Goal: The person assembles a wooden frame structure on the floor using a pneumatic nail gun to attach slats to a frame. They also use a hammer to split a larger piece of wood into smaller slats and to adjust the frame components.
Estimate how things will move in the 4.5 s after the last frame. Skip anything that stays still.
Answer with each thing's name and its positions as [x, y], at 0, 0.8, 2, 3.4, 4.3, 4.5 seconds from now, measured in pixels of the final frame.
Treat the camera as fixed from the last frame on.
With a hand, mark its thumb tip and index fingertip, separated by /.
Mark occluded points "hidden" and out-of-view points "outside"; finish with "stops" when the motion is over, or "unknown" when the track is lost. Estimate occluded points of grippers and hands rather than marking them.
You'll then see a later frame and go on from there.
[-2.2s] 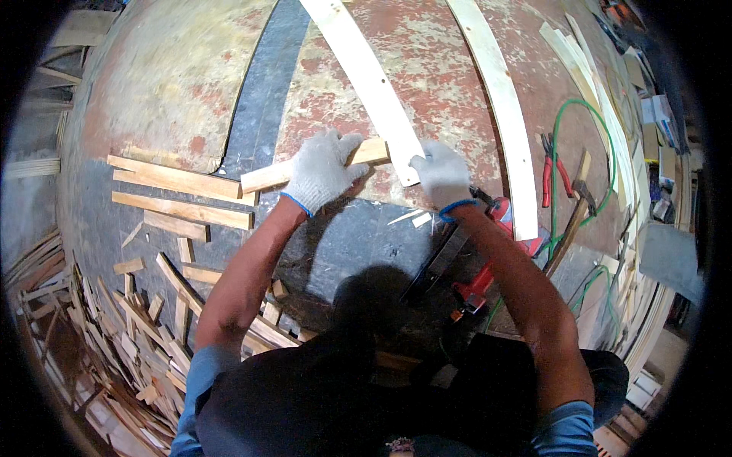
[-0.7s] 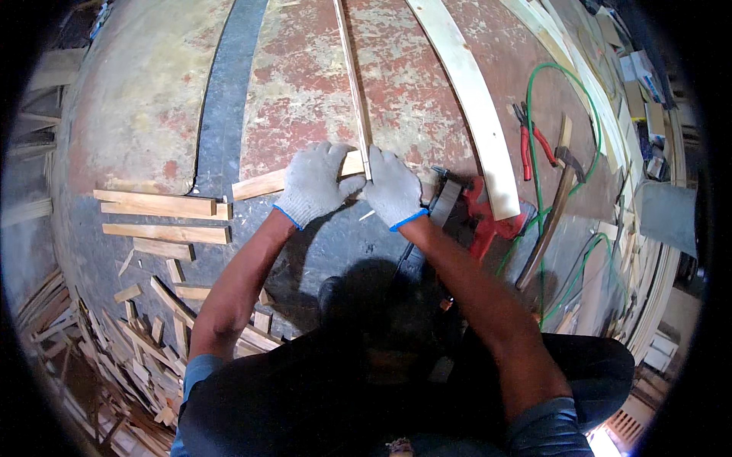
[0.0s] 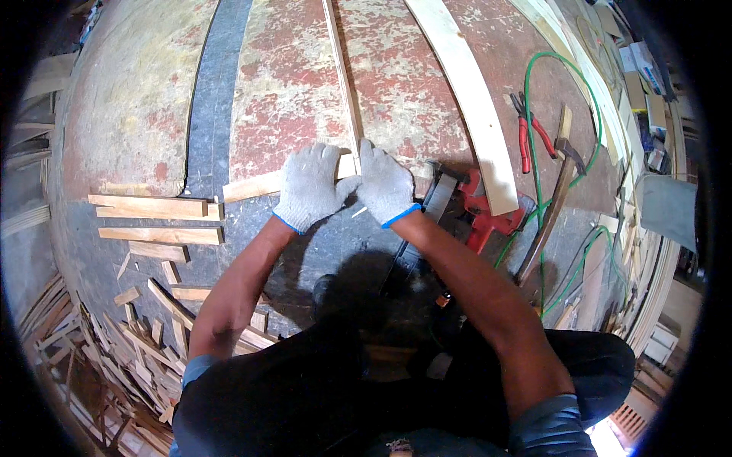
long pale plank with a knot near its end: [340, 63] [341, 60] [344, 63] [346, 83] [337, 89] [337, 89]
red pneumatic nail gun: [475, 219] [475, 219] [477, 213] [454, 200] [448, 199] [446, 197]
long pale plank: [469, 86] [464, 70] [518, 108] stops
left hand: [357, 181]/[338, 150] [356, 179]/[354, 138] [351, 177]/[347, 135] [345, 184]/[346, 136] [318, 181]/[320, 174] [283, 152]/[282, 157]
right hand: [361, 169]/[367, 151] [411, 142]/[424, 140] [479, 211]/[474, 230] [465, 201]/[444, 217] [464, 200]/[431, 210] [466, 198]/[428, 208]

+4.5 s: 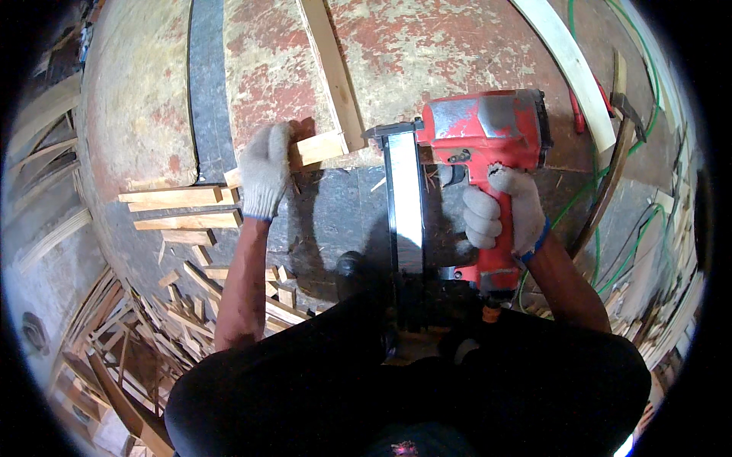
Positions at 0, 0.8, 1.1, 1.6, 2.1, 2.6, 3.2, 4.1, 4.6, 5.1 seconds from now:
long pale plank with a knot near its end: [326, 46] [326, 46] [326, 46] [326, 46] [326, 46] [326, 46] outside [170, 9] [112, 57] [111, 91]
short wooden crosspiece: [286, 158] [287, 157] [286, 157] [284, 159] [282, 160] [281, 164] [220, 221] [297, 91] [236, 92] [276, 96]
red pneumatic nail gun: [472, 174] [461, 170] [462, 167] [461, 167] [460, 166] [473, 165] stops
wooden-handled claw hammer: [613, 166] [613, 166] [613, 166] [613, 166] [613, 166] [613, 166] [619, 161] hidden outside outside
left hand: [283, 127]/[286, 131] [289, 118]/[295, 139] [290, 117]/[296, 138] [287, 119]/[294, 139] [286, 120]/[293, 140] [308, 84]/[309, 84] [190, 42]/[200, 40] outside [145, 28]/[164, 16] [160, 44]/[173, 29]
right hand: [500, 172]/[454, 183] [489, 168]/[443, 184] [489, 168]/[447, 184] [489, 150]/[480, 193] [485, 163]/[442, 178] [530, 189]/[537, 176] [583, 205]/[586, 208] [627, 208]/[641, 160] [623, 160]/[644, 127] [647, 189]/[662, 147]

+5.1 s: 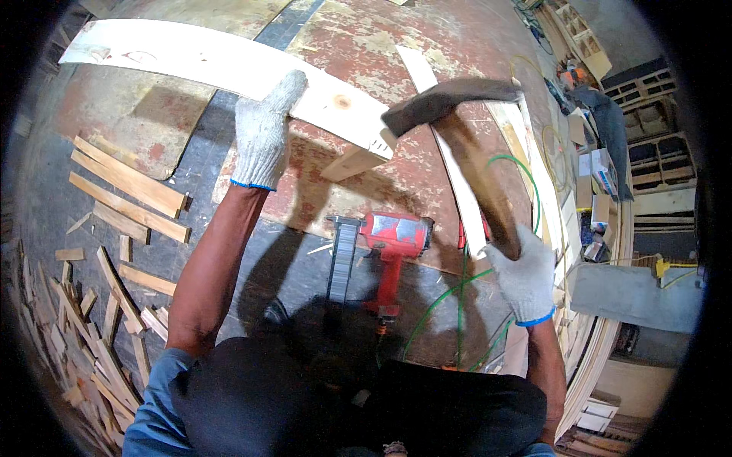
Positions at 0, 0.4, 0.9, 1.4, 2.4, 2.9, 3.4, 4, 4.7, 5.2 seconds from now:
long pale plank with a knot near its end: [234, 65] [238, 58] [237, 66] [245, 70] [285, 25] [252, 32] [267, 41] [288, 170] [281, 184] [274, 216]
short wooden crosspiece: [352, 163] [354, 170] [356, 172] [355, 175] [333, 183] [342, 178] [224, 212] [174, 293] [150, 291] [150, 310]
wooden-handled claw hammer: [467, 154] [487, 177] [443, 183] [549, 178] [457, 279] stops
left hand: [297, 83]/[296, 77] [296, 82]/[308, 78] [292, 82]/[297, 81] [292, 84]/[296, 78] [314, 47]/[324, 49] [305, 73]/[304, 62] [281, 97]/[281, 97] [251, 269]/[235, 268] [243, 270]/[230, 269] [218, 307]/[213, 303]
right hand: [491, 246]/[502, 229] [494, 255]/[504, 245] [479, 259]/[490, 244] [485, 262]/[498, 247] [434, 313]/[444, 309] [381, 268]/[377, 266] [388, 273]/[386, 278] [389, 274]/[382, 278] [397, 275]/[389, 280] [405, 268]/[397, 272]

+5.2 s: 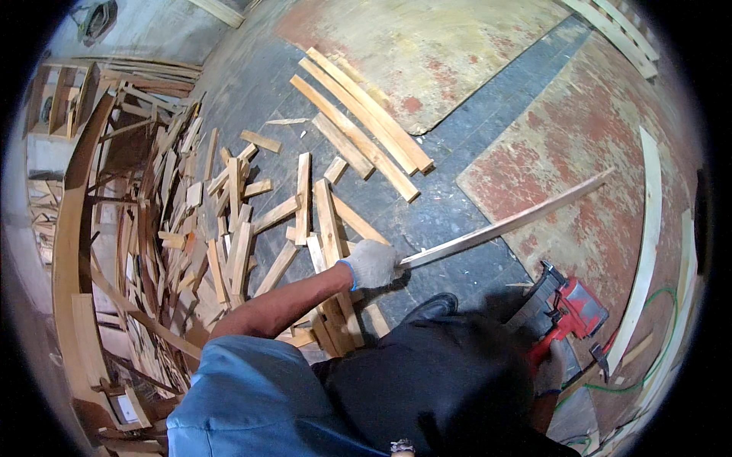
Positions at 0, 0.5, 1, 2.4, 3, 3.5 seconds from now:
long pale plank with a knot near its end: [498, 228] [487, 249] stops
short wood slat with bark edge: [303, 198] [301, 197] [297, 157] [288, 240] stops
short pale wood slat: [241, 258] [241, 258] hidden [253, 223] [426, 165] [407, 172]
left hand: [402, 273]/[395, 266] [309, 180]/[297, 179] [285, 138]/[296, 136] [259, 213]/[255, 213] [400, 131]/[421, 145] [416, 181]/[416, 154]

